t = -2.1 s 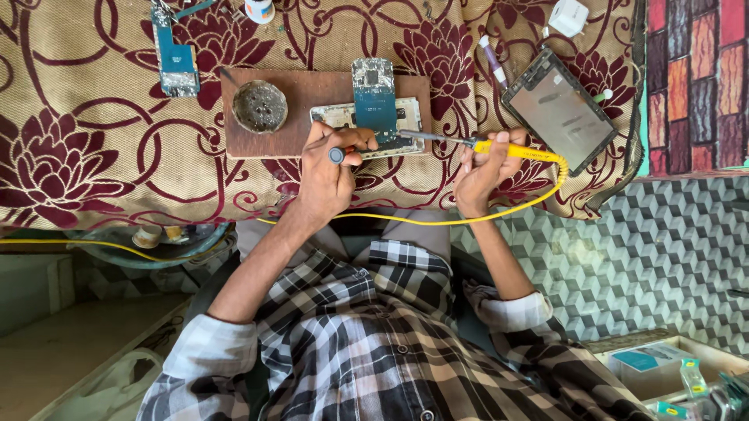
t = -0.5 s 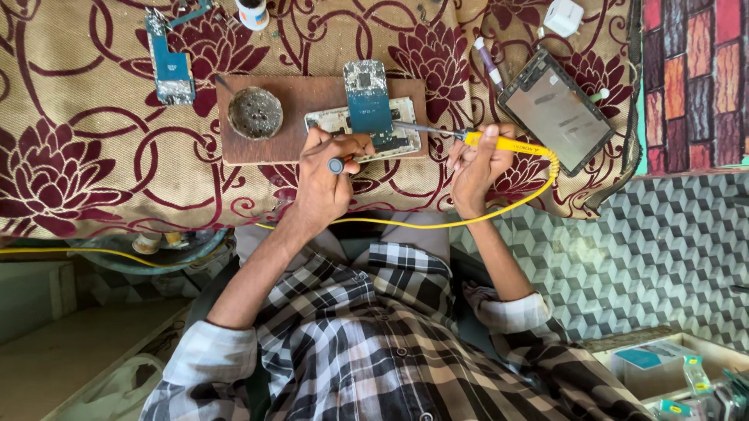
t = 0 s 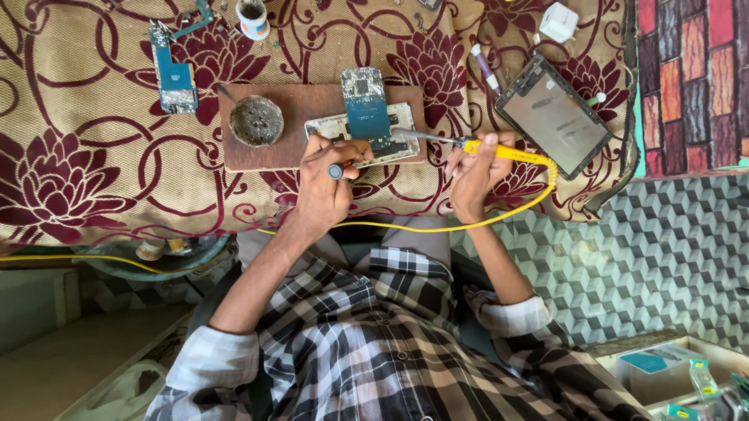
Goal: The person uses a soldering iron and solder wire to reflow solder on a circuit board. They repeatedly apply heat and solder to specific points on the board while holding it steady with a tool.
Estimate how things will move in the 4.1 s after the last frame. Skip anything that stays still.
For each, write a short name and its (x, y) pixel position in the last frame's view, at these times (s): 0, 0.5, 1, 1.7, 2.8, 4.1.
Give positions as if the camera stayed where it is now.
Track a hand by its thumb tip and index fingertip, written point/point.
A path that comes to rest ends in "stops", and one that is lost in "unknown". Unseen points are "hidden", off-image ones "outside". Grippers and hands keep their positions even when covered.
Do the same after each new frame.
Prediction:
yellow soldering iron: (472, 146) (471, 144) (473, 166) (433, 207) (298, 121) (304, 111)
small screwdriver with gray cap: (341, 168) (347, 170) (332, 162) (328, 170) (343, 179) (344, 184)
blue rectangular circuit board: (366, 108) (367, 102) (362, 99) (358, 100) (352, 81) (352, 72)
white phone chassis: (362, 137) (363, 130) (360, 128) (358, 128) (386, 115) (391, 108)
left hand: (346, 158)/(354, 161) (351, 157)/(361, 158) (339, 152)/(347, 149) (335, 160)/(345, 158) (345, 178)/(355, 163) (349, 177)/(356, 165)
right hand: (494, 133)/(484, 142) (491, 129)/(485, 138) (502, 160)/(486, 167) (443, 212)/(448, 193) (285, 131)/(304, 124) (292, 117)/(304, 117)

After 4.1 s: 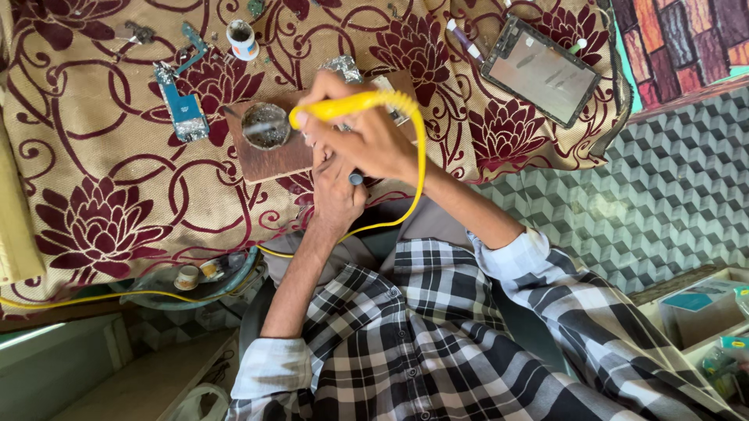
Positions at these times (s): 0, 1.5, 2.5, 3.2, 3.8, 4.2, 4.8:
yellow soldering iron: (309, 115) (265, 3) (319, 82) (313, 85) (311, 95) (312, 92) (398, 55)
blue rectangular circuit board: (343, 77) (343, 116) (345, 122) hidden hidden hidden (342, 93)
white phone chassis: (384, 101) (336, 122) (331, 128) (331, 127) (331, 127) (329, 128) (349, 114)
left hand: (359, 171)/(363, 159) (360, 162)/(361, 149) (362, 169)/(364, 158) (363, 172)/(365, 159) (363, 175)/(364, 160) (361, 175)/(366, 160) (345, 166)/(357, 156)
right hand: (300, 121)/(310, 120) (242, 9)/(258, 20) (314, 70)/(327, 77) (304, 79)/(316, 88) (303, 87)/(323, 97) (301, 86)/(317, 95) (403, 45)/(401, 51)

